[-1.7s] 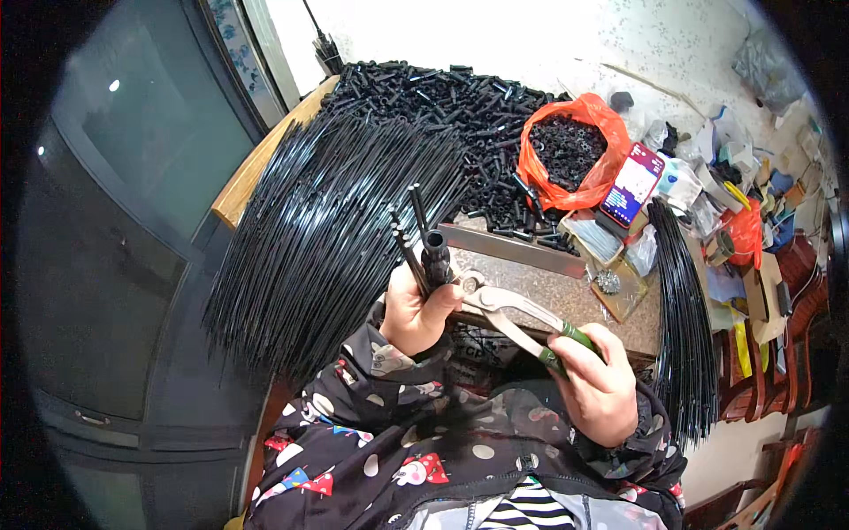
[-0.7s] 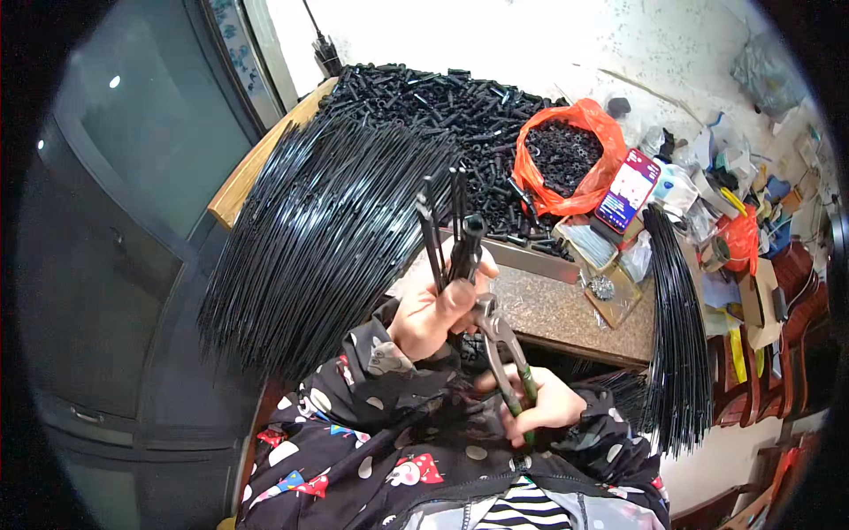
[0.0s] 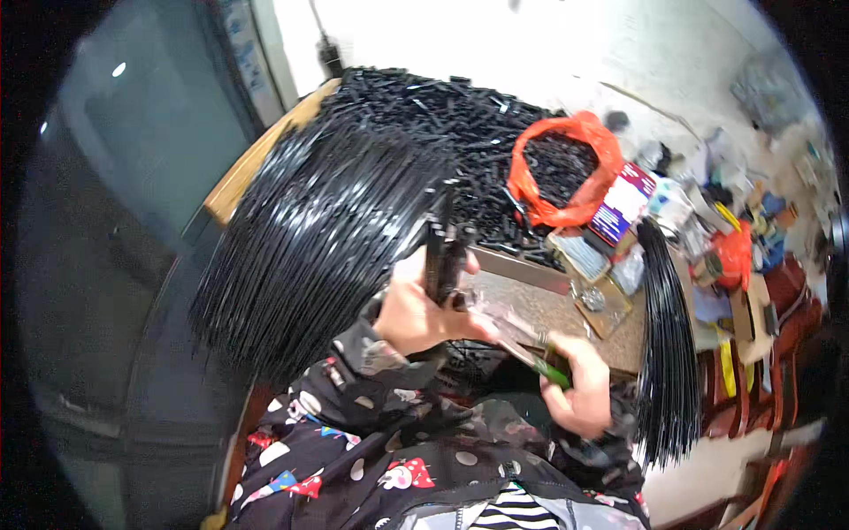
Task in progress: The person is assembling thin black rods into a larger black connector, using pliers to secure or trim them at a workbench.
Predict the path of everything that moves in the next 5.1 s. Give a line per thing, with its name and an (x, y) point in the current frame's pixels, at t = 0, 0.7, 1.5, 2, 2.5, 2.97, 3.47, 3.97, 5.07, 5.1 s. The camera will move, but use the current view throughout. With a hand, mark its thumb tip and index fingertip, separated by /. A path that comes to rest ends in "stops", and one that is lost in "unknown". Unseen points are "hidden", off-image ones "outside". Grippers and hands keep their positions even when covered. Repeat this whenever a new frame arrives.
green-handled pliers: (517, 341) (506, 370) (492, 362) (577, 293) (613, 279) (618, 292) (621, 345) (503, 373) (521, 361) (520, 364)
black rod bundle with tubular connector: (446, 262) (464, 270) (448, 270) (442, 281) (474, 297) (524, 315) (519, 323) (427, 282) (453, 272) (454, 273)
left hand: (495, 332)/(471, 260) (513, 338)/(489, 285) (503, 293)/(487, 263) (499, 316)/(484, 271) (516, 328)/(505, 295) (558, 362)/(545, 291) (550, 366)/(530, 289) (492, 342)/(488, 257) (518, 315)/(494, 280) (514, 314)/(490, 278)
right hand: (553, 371)/(554, 338) (499, 409)/(483, 379) (479, 403)/(471, 398) (593, 322)/(597, 304) (605, 306)/(614, 301) (537, 338)/(552, 329) (528, 346)/(545, 336) (514, 410)/(500, 393) (521, 401)/(516, 352) (522, 400)/(517, 350)

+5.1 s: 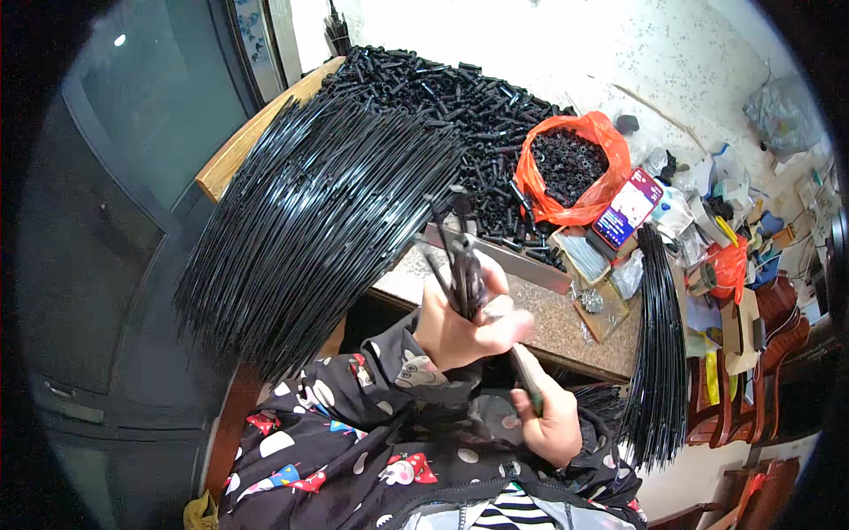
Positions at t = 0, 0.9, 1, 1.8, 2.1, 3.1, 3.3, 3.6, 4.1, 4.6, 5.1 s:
green-handled pliers: (521, 367) (547, 313) (550, 314) (548, 298) stops
black rod bundle with tubular connector: (464, 276) (440, 287) (441, 290) (532, 345) (599, 387) (537, 300) (573, 288) (522, 316) (520, 342) (557, 308) (573, 309)
left hand: (523, 321)/(501, 283) (493, 303)/(486, 291) (486, 306)/(473, 299) (342, 264)/(379, 287) (461, 345)/(478, 369) (537, 271)/(551, 240) (562, 243)/(575, 205) (506, 290)/(517, 268) (523, 334)/(511, 321) (546, 206)/(549, 195) (536, 166)/(539, 153)
right hand: (520, 401)/(519, 352) (546, 356)/(557, 339) (550, 350)/(564, 338) (651, 362)/(647, 309) (734, 412)/(721, 377) (562, 262)/(560, 249) (594, 239)/(593, 223) (529, 292)/(529, 278) (535, 324)/(531, 318) (591, 284)/(583, 283) (598, 297)/(593, 285)

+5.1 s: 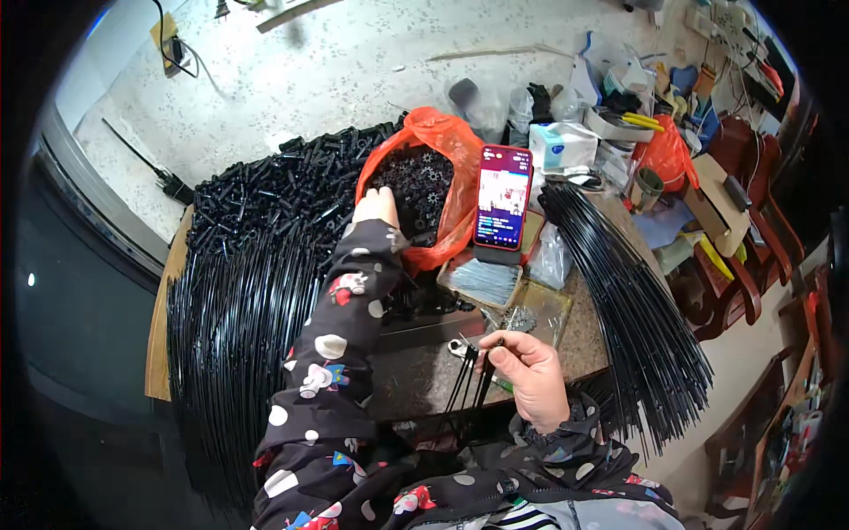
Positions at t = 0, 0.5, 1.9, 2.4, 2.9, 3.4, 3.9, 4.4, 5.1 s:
green-handled pliers: (464, 352) (464, 352) (464, 352) (464, 352) (464, 352) (464, 352) (482, 380) (433, 443) (414, 459)
black rod bundle with tubular connector: (467, 384) (440, 409) (409, 465) (397, 480) (383, 512) (406, 504) (376, 473) (324, 465) (303, 476)
small black notched cap: hidden (443, 356) (422, 441) (403, 458) (372, 490) (391, 492) (372, 461) (339, 465) (293, 467)
left hand: (390, 211)/(385, 197) (428, 356)/(443, 334) (397, 452)/(391, 449) (411, 472)/(392, 447) (357, 507)/(397, 477) (382, 501)/(398, 475) (367, 484)/(405, 429) (284, 454)/(332, 402) (302, 475)/(326, 434)
right hand: (492, 354)/(483, 341) (467, 382)/(463, 373) (431, 457)/(419, 429) (420, 462)/(424, 455) (400, 500)/(399, 469) (432, 491)/(435, 484) (497, 428)/(491, 413) (488, 490)/(478, 481) (454, 504)/(446, 487)

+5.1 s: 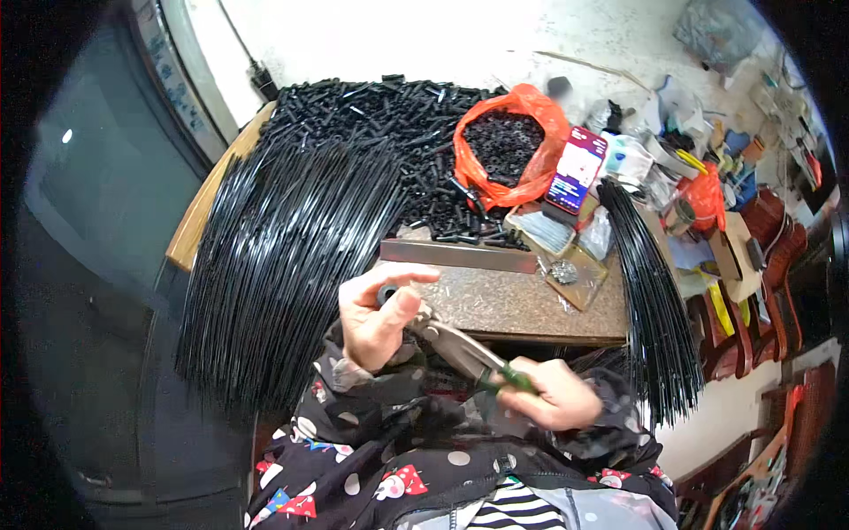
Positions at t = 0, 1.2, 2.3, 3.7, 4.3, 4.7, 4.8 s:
green-handled pliers: (467, 352) (493, 360) (560, 254) (581, 279) (530, 322) (503, 376) (507, 374)
black rod bundle with tubular connector: (394, 307) (439, 313) (445, 319) (488, 343) (404, 314) (434, 328) (438, 325)
small black notched cap: (389, 294) (438, 293) (446, 310) (490, 328) (403, 300) (434, 311) (437, 311)
left hand: (412, 291)/(430, 273) (492, 337)/(477, 290) (499, 334)/(483, 279) (535, 356)/(515, 290) (458, 345)/(445, 260) (485, 336)/(471, 300) (485, 331)/(471, 300)
right hand: (502, 399)/(495, 383) (497, 407)/(475, 380) (570, 286)/(577, 271) (514, 339)/(526, 321) (524, 385)/(513, 375) (516, 411)/(486, 374) (522, 412)/(491, 378)

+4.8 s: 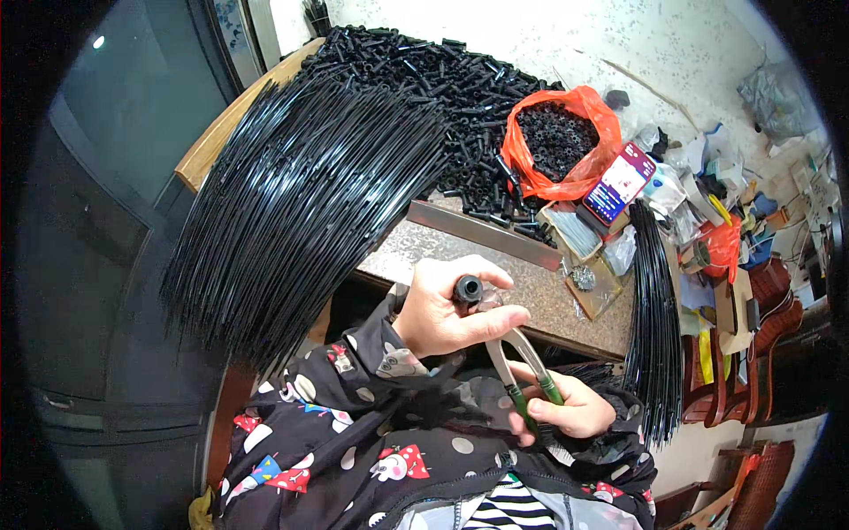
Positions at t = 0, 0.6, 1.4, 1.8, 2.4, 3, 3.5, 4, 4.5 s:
green-handled pliers: (519, 367) (517, 345) (522, 290) (517, 282) (530, 288) stops
black rod bundle with tubular connector: (466, 303) (454, 285) (442, 295) (499, 321) (708, 281) hidden hidden hidden hidden
small black notched cap: (468, 288) (455, 270) (443, 284) (345, 228) hidden hidden hidden hidden hidden
bunch of thin black rods: hidden hidden hidden hidden hidden hidden hidden (232, 102) outside
left hand: (515, 319)/(505, 284) (508, 300)/(499, 263) (483, 286)/(492, 272) (356, 217)/(392, 208) (473, 294)/(492, 270) (239, 196)/(229, 198) (230, 190)/(219, 186) (229, 131)/(212, 132) (458, 7)/(434, 24)
right hand: (529, 408)/(501, 367) (511, 385)/(506, 336) (524, 315)/(542, 305) (518, 323)/(539, 295) (695, 340)/(704, 330) (672, 340)/(678, 330) (620, 337)/(623, 310) (529, 315)/(521, 298) (544, 315)/(534, 302)

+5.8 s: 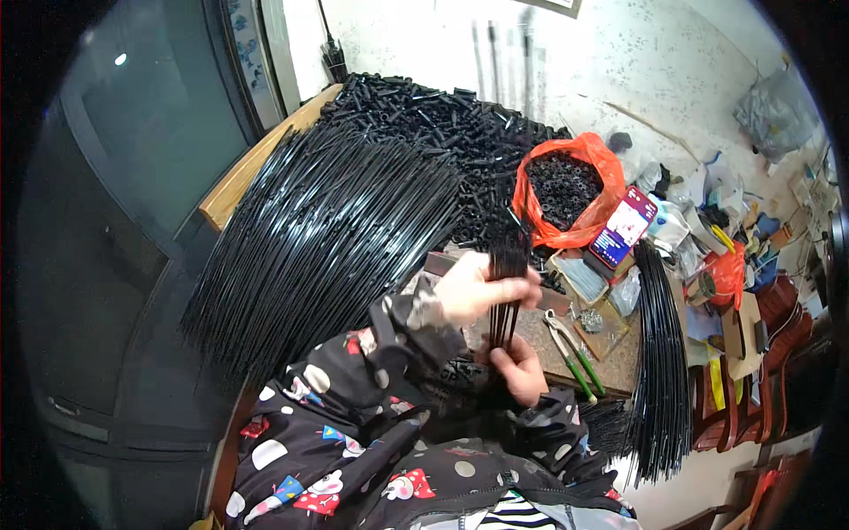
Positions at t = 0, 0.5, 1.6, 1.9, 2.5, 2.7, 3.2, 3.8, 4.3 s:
bunch of thin black rods: (507, 285) (511, 313) (499, 315) (498, 301) (524, 274) (523, 291) (529, 278) (512, 299) (511, 287)
left hand: (529, 289)/(536, 285) (497, 361)/(510, 346) (491, 372)/(511, 365) (500, 365)/(520, 354) (516, 360)/(543, 340) (515, 365)/(538, 354) (527, 338)/(544, 329) (533, 333)/(545, 321) (535, 355)/(548, 342)
right hand: (505, 349)/(497, 337) (553, 247)/(548, 237) (530, 290)/(518, 289) (498, 360)/(480, 341) (519, 349)/(504, 296) (563, 262)/(564, 254) (574, 279)/(577, 276) (564, 346)/(565, 320) (563, 358)/(553, 329)

